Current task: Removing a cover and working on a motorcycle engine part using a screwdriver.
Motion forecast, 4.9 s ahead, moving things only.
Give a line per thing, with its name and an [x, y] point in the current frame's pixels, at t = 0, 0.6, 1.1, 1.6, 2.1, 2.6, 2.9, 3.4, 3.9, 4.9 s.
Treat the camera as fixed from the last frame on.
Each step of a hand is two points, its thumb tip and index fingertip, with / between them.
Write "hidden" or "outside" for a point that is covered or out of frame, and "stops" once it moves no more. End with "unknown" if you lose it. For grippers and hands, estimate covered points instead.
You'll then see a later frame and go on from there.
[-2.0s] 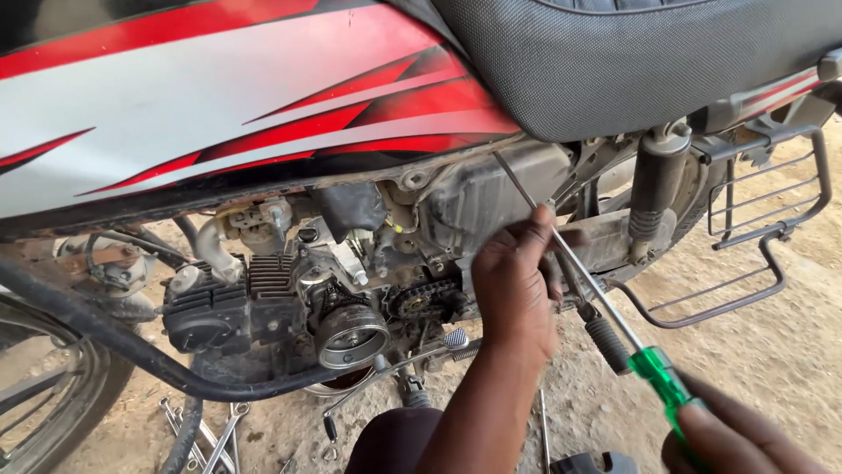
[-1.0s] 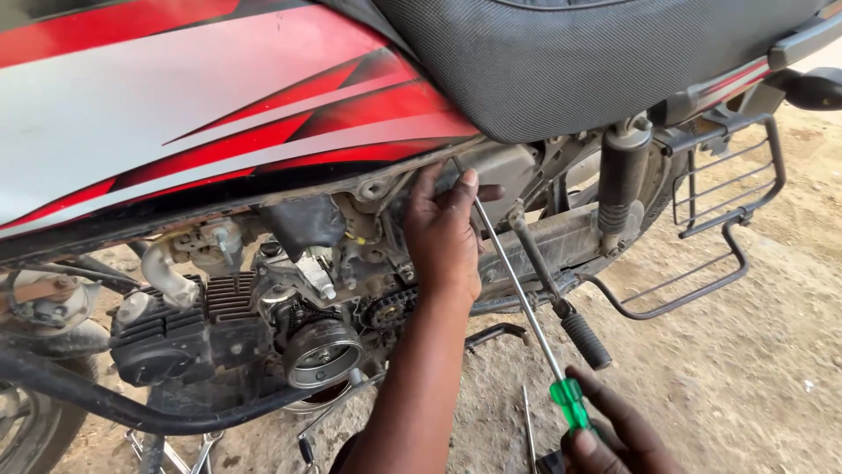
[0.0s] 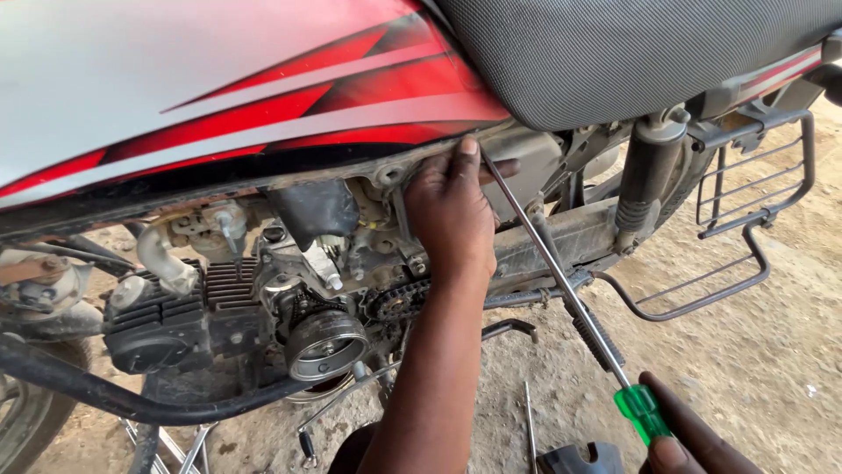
long screwdriver with green handle: [599, 342] [591, 335] [611, 336] [602, 338] [607, 333] [617, 333] [610, 340] [614, 339] [614, 329] [649, 324]
left hand: [468, 141]/[483, 144] [480, 146]/[483, 144] [485, 144]/[486, 140] [485, 144]/[483, 145] [491, 141]/[486, 144] [487, 143]/[486, 143] [494, 145]/[487, 144] [491, 152]/[478, 147] [497, 146]/[483, 142] [462, 121]/[482, 137]
right hand: [662, 437]/[657, 398] [648, 427]/[651, 392] [660, 421]/[671, 377] [664, 423]/[663, 390] [648, 429]/[662, 377] [656, 416]/[674, 358] [647, 427]/[675, 372] [654, 418]/[674, 368] [682, 407]/[663, 373] [707, 404]/[711, 364]

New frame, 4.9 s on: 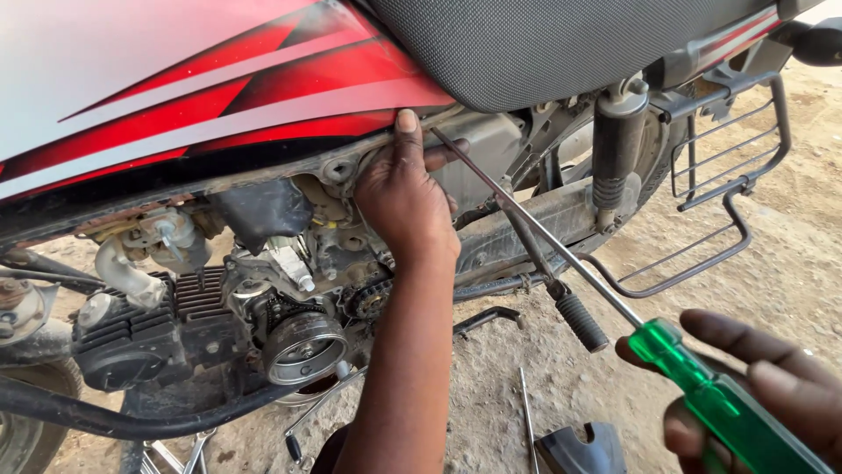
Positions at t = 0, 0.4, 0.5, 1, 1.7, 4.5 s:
long screwdriver with green handle: [621, 305] [607, 316] [609, 317] [599, 316] [582, 329] [642, 302]
left hand: [408, 111]/[434, 127] [420, 116]/[447, 133] [415, 119]/[441, 137] [418, 128]/[435, 134] [420, 133]/[437, 138] [429, 108]/[447, 121]
right hand: [680, 383]/[685, 341] [646, 384]/[663, 339] [679, 379]/[689, 338] [665, 392]/[678, 339] [635, 405]/[646, 354] [752, 441]/[755, 412]

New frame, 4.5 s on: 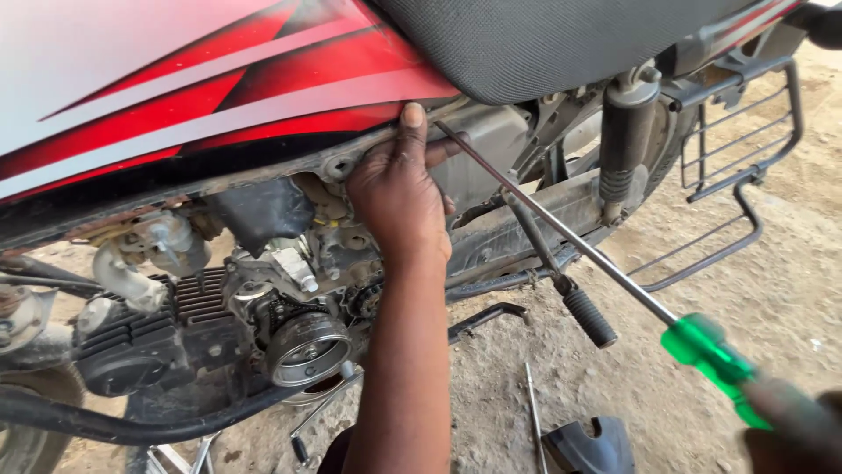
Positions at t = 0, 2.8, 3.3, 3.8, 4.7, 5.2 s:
long screwdriver with green handle: [642, 295] hidden hidden [801, 379] [482, 264] [522, 276]
left hand: [414, 103]/[434, 116] [409, 106]/[430, 120] [408, 107]/[429, 119] [402, 109]/[428, 127] [406, 122]/[429, 137] [458, 139]/[466, 167]

